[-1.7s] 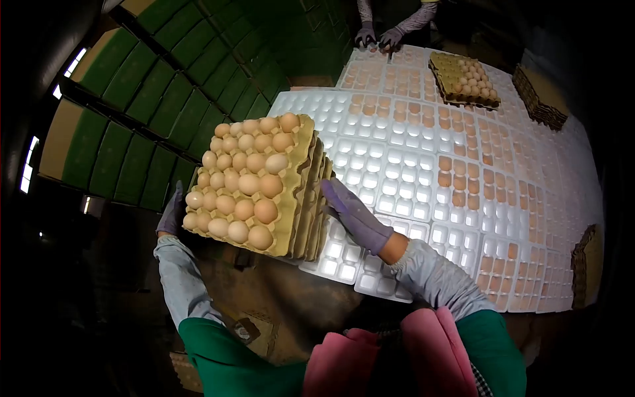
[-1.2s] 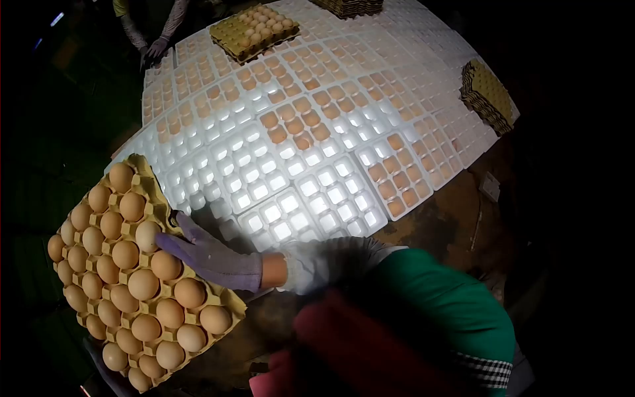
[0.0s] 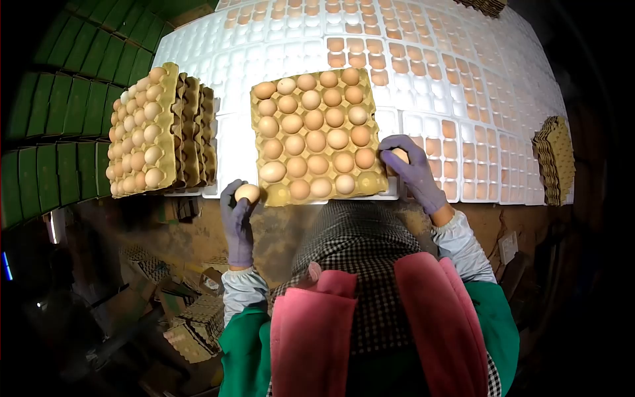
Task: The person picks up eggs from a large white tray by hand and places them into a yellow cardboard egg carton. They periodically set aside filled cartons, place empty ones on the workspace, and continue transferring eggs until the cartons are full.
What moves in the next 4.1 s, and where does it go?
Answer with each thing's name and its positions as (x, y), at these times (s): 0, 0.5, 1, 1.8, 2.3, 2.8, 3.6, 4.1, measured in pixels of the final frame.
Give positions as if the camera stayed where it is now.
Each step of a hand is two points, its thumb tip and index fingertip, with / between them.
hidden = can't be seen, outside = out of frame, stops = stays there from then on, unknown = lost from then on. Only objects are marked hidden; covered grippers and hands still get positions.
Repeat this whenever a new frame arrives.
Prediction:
handful of brown eggs: (247, 194) (241, 197) (267, 171) (428, 123) hidden hidden hidden hidden
handful of brown eggs: (397, 158) (378, 170) (387, 179) (473, 110) hidden hidden hidden hidden
handful of brown eggs: hidden hidden hidden hidden hidden (321, 187) (299, 166) (321, 157)
handful of brown eggs: hidden hidden hidden hidden hidden (363, 136) (337, 123) (385, 147)
left hand: (256, 198)/(248, 183) (254, 193)/(249, 174) (265, 180)/(256, 163) (444, 139)/(445, 129) (433, 128)/(436, 114) (324, 199)/(312, 185) (313, 173)/(299, 155) (336, 165)/(321, 144)
right hand: (386, 159)/(381, 147) (366, 186)/(366, 162) (386, 190)/(388, 172) (465, 121)/(467, 106) (450, 92)/(447, 81) (368, 147)/(364, 129) (339, 143)/(335, 131) (381, 156)/(382, 135)

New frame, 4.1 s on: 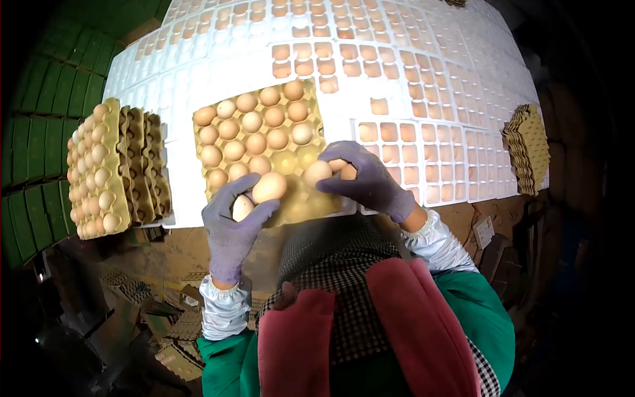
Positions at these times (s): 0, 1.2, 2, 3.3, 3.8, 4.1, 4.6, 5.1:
handful of brown eggs: hidden hidden (316, 95) (300, 21) hidden hidden hidden hidden
handful of brown eggs: hidden hidden hidden hidden hidden (226, 103) (228, 128) (199, 153)
handful of brown eggs: hidden hidden hidden hidden hidden (243, 101) (247, 119) (253, 135)
left hand: (275, 202)/(258, 180) (327, 124)/(322, 114) (271, 123)/(272, 109) (284, 34)/(285, 29) (225, 68)/(226, 60) (229, 107)/(228, 94) (231, 134)/(229, 122) (212, 176)/(206, 154)
right hand: (325, 184)/(326, 158) (365, 87)/(363, 72) (312, 96)/(312, 86) (295, 24)/(292, 17) (258, 56)/(254, 51) (245, 107)/(237, 96) (250, 125)/(244, 112) (259, 152)/(263, 138)

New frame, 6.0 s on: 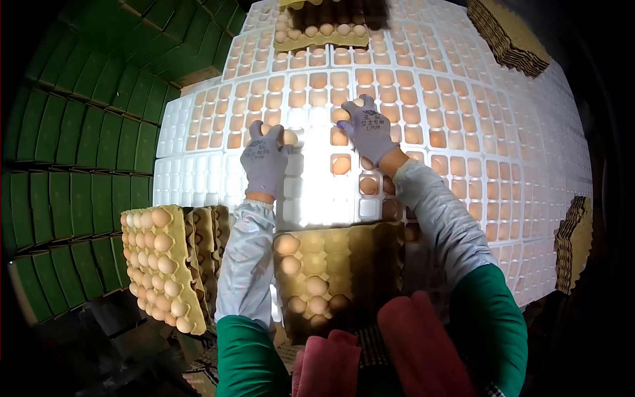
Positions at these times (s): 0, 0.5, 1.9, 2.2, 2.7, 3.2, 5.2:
yellow cardboard egg tray: (337, 276) (337, 276) (337, 276) (337, 276) (337, 276) (337, 276) (363, 328)
handful of brown eggs: (278, 135) (295, 129) hidden hidden hidden hidden hidden
handful of brown eggs: hidden hidden (296, 307) (317, 304) (304, 187) (292, 180) hidden
handful of brown eggs: hidden hidden (349, 298) (340, 297) (341, 179) (317, 186) hidden
left hand: (289, 151)/(280, 135) (293, 115)/(290, 107) (293, 313)/(295, 297) (315, 309)/(311, 295) (312, 205)/(305, 186) (295, 208)/(302, 202) (286, 372)/(285, 367)
right hand: (341, 124)/(348, 112) (305, 117)/(304, 103) (343, 303)/(338, 280) (342, 310)/(345, 297) (345, 195)/(343, 179) (320, 207)/(320, 188) (425, 350)/(430, 332)

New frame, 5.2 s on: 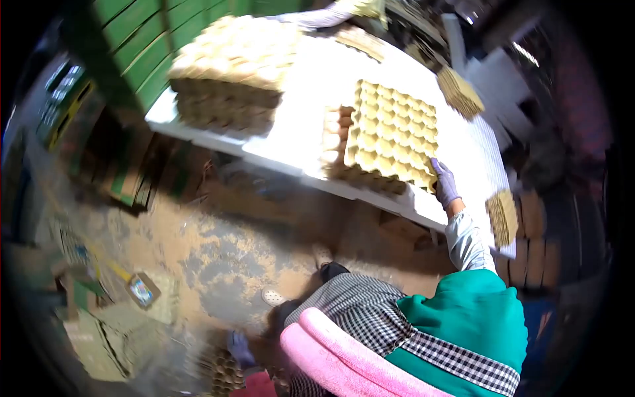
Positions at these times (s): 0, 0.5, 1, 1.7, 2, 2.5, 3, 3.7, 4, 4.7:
yellow cardboard egg tray: (394, 134) (500, 186) (506, 193) stops
yellow cardboard egg tray: (342, 144) (355, 143) (342, 145) (334, 152) (356, 143) (431, 164) (427, 174) stops
handful of brown eggs: hidden hidden hidden hidden hidden hidden (427, 180) (436, 177) (431, 177) (398, 184)
handful of brown eggs: hidden hidden hidden hidden hidden hidden (461, 194) (461, 192) (459, 183) (399, 167)
left hand: (233, 334)/(231, 328) (334, 153)/(317, 139) (328, 152)/(312, 138) (313, 129)/(301, 132) (329, 119)/(321, 125) (422, 149)/(414, 147) (426, 190)/(428, 176) (440, 182)/(432, 172) (435, 195)/(437, 184) (391, 184)/(387, 173)
right hand: (433, 161)/(428, 164) (493, 217)/(489, 218) (519, 211)/(518, 219) (411, 154)/(407, 153) (396, 141)/(392, 145) (464, 169)/(459, 169) (460, 201)/(460, 190) (462, 195)/(460, 186) (459, 192)/(458, 181) (402, 174)/(395, 165)

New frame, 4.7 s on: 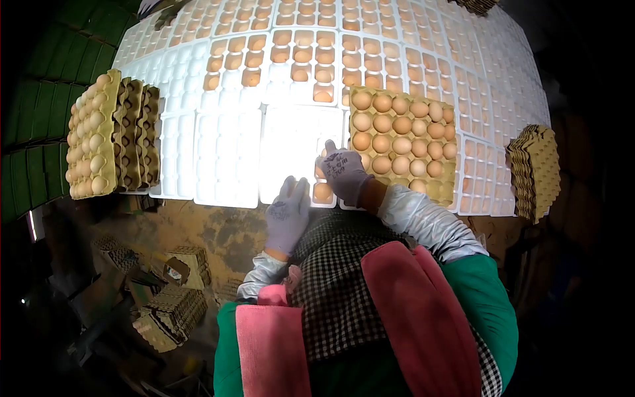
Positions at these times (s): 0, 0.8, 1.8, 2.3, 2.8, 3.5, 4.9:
handful of brown eggs: hidden (364, 160) (351, 140) (375, 137) (270, 171) hidden hidden
handful of brown eggs: hidden (388, 162) (407, 166) (426, 180) (334, 150) hidden hidden
left hand: (304, 197)/(300, 179) (362, 167)/(362, 146) (362, 145)/(352, 126) (380, 155)/(375, 134) (281, 183)/(276, 167) (276, 135)/(262, 116) (418, 178)/(418, 161)
right hand: (327, 176)/(319, 159) (390, 173)/(389, 159) (407, 180)/(405, 161) (424, 198)/(428, 178) (330, 169)/(333, 146) (276, 128)/(271, 108) (451, 160)/(454, 141)

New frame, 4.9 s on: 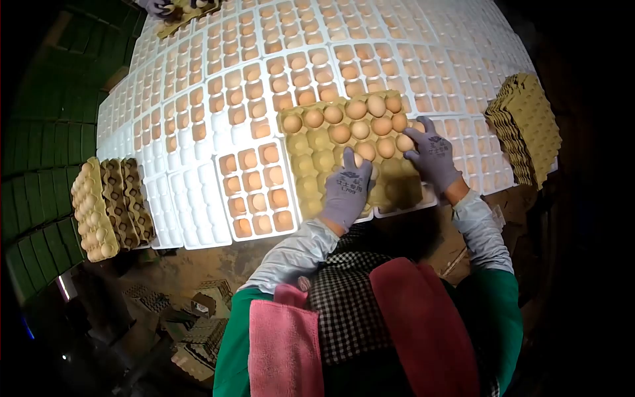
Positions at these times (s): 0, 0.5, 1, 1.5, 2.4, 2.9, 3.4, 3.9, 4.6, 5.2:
handful of brown eggs: (359, 157) (212, 142) hidden hidden hidden hidden hidden hidden hidden hidden
handful of brown eggs: (410, 136) (237, 126) hidden hidden hidden hidden hidden hidden hidden hidden
handful of brown eggs: hidden hidden hidden hidden (337, 119) (313, 101) (316, 101) (208, 237) (214, 217) (214, 217)
handful of brown eggs: hidden hidden hidden hidden (382, 149) (390, 142) (365, 125) (212, 210) (208, 182) (208, 182)
brown egg: hidden hidden hidden hidden hidden hidden hidden hidden (367, 123) (434, 115)
left hand: (371, 184)/(366, 167) (220, 149)/(211, 138) (186, 148)/(183, 137) (204, 187)/(187, 172) (346, 146)/(346, 129) (326, 114)/(324, 111) (331, 110)/(326, 101) (216, 244)/(206, 234) (203, 205)/(200, 192) (355, 122)/(353, 111)
right hand: (407, 153)/(406, 131) (238, 144)/(237, 123) (185, 133)/(180, 120) (216, 164)/(210, 152) (384, 154)/(380, 144) (390, 159)/(384, 137) (358, 127)/(358, 116) (215, 224)/(204, 209) (242, 165)/(241, 147) (418, 124)/(423, 112)

